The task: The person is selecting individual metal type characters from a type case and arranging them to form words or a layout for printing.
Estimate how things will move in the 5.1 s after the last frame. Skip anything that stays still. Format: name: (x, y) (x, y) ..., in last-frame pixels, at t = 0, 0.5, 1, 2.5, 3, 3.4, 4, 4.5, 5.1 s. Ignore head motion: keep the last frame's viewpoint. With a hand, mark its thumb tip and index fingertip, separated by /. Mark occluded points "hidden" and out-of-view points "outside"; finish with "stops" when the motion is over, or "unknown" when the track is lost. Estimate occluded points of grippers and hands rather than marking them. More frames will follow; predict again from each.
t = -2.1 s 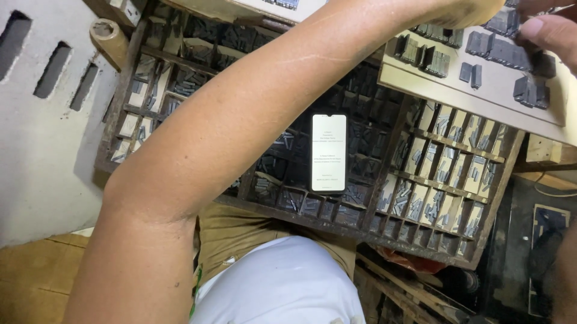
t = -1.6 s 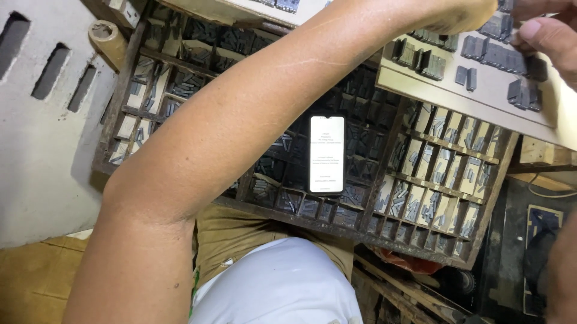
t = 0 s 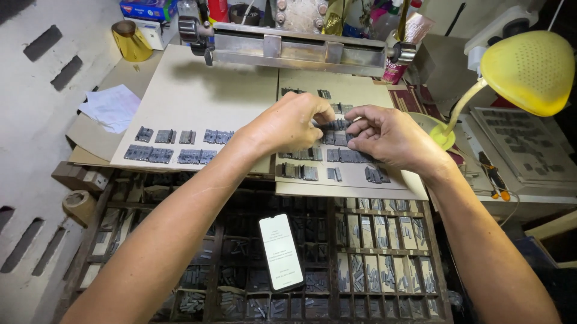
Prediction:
small cardboard sheet with rows of type: (343, 144) (343, 144) (343, 144) (338, 124) (338, 132) stops
short word block of metal type: (335, 139) (335, 139) (335, 139) (335, 139) (335, 139) (335, 139) (303, 122) (263, 120) (229, 115)
left hand: (320, 136)/(336, 124) (295, 125)/(315, 133) (277, 115)/(306, 125) (277, 188)/(272, 188) (222, 141)/(238, 120) (299, 118)/(304, 125) (281, 112)/(286, 117) (244, 114)/(250, 119) (201, 110)/(224, 116)
right hand: (353, 146)/(345, 121) (363, 147)/(355, 125) (366, 137)/(358, 133) (403, 150)/(404, 136) (422, 139)/(420, 128) (352, 124)/(344, 120) (320, 123)/(309, 116) (281, 125)/(273, 116) (251, 116)/(246, 109)

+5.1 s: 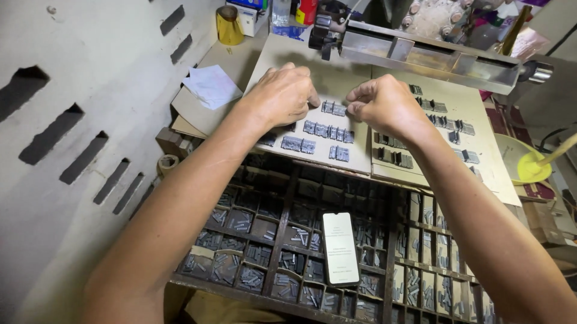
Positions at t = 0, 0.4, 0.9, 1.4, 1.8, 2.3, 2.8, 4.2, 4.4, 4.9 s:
short word block of metal type: (334, 108) (319, 105) (269, 102) (260, 104) stops
left hand: (299, 99)/(317, 108) (286, 98)/(306, 104) (227, 99)/(255, 100) (215, 97)/(244, 95) (221, 212)/(214, 220) (221, 243)/(218, 248) (220, 242)/(217, 249) (219, 241)/(217, 248) (219, 242)/(217, 248) (249, 223)/(249, 220)
right hand: (351, 112)/(346, 105) (329, 117)/(322, 91) (293, 103)/(271, 85) (287, 104)/(272, 79) (360, 257)/(357, 251) (341, 252)/(334, 243) (348, 255)/(339, 245) (345, 266)/(338, 255) (354, 271)/(348, 258) (498, 244)/(502, 234)

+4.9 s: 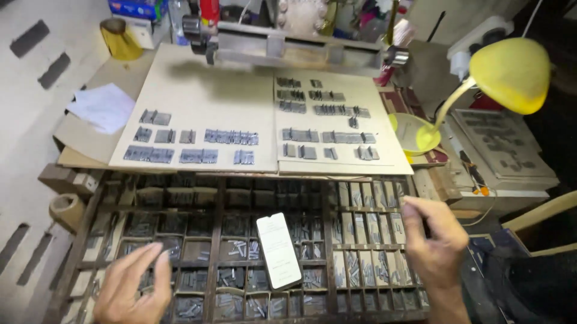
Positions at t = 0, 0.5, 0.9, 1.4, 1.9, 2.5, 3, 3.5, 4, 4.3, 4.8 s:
small metal type piece: hidden hidden hidden (362, 115) (362, 115) (394, 146) (337, 250) (329, 267) (412, 301) (388, 281) (395, 130)
left hand: (164, 249)/(163, 245) (335, 121)/(356, 118) (357, 122)/(363, 108) (357, 128)/(363, 112) (354, 126)/(360, 108) (391, 150)/(396, 129) (338, 263)/(336, 244) (326, 275)/(329, 259) (297, 287)/(305, 279) (232, 283)/(237, 273) (237, 289)/(240, 272)
right hand: (403, 210)/(404, 201) (416, 195)/(417, 186) (394, 129)/(395, 110) (366, 129)/(361, 100) (368, 131)/(363, 101) (393, 157)/(398, 143) (356, 218)/(350, 216) (335, 265)/(330, 255) (412, 303)/(411, 292) (394, 282)/(392, 276) (396, 133)/(393, 128)

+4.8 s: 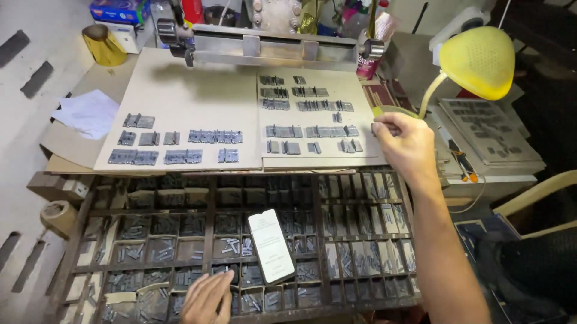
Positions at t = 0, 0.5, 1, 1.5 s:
small metal type piece: (374, 124) (338, 118) hidden hidden
left hand: (231, 288)/(233, 271) (310, 122)/(319, 105) (248, 177)/(252, 159) (296, 284)/(295, 260)
right hand: (376, 127)/(373, 123) (340, 117)/(343, 123) (344, 125)/(335, 123) (354, 127)/(352, 133)

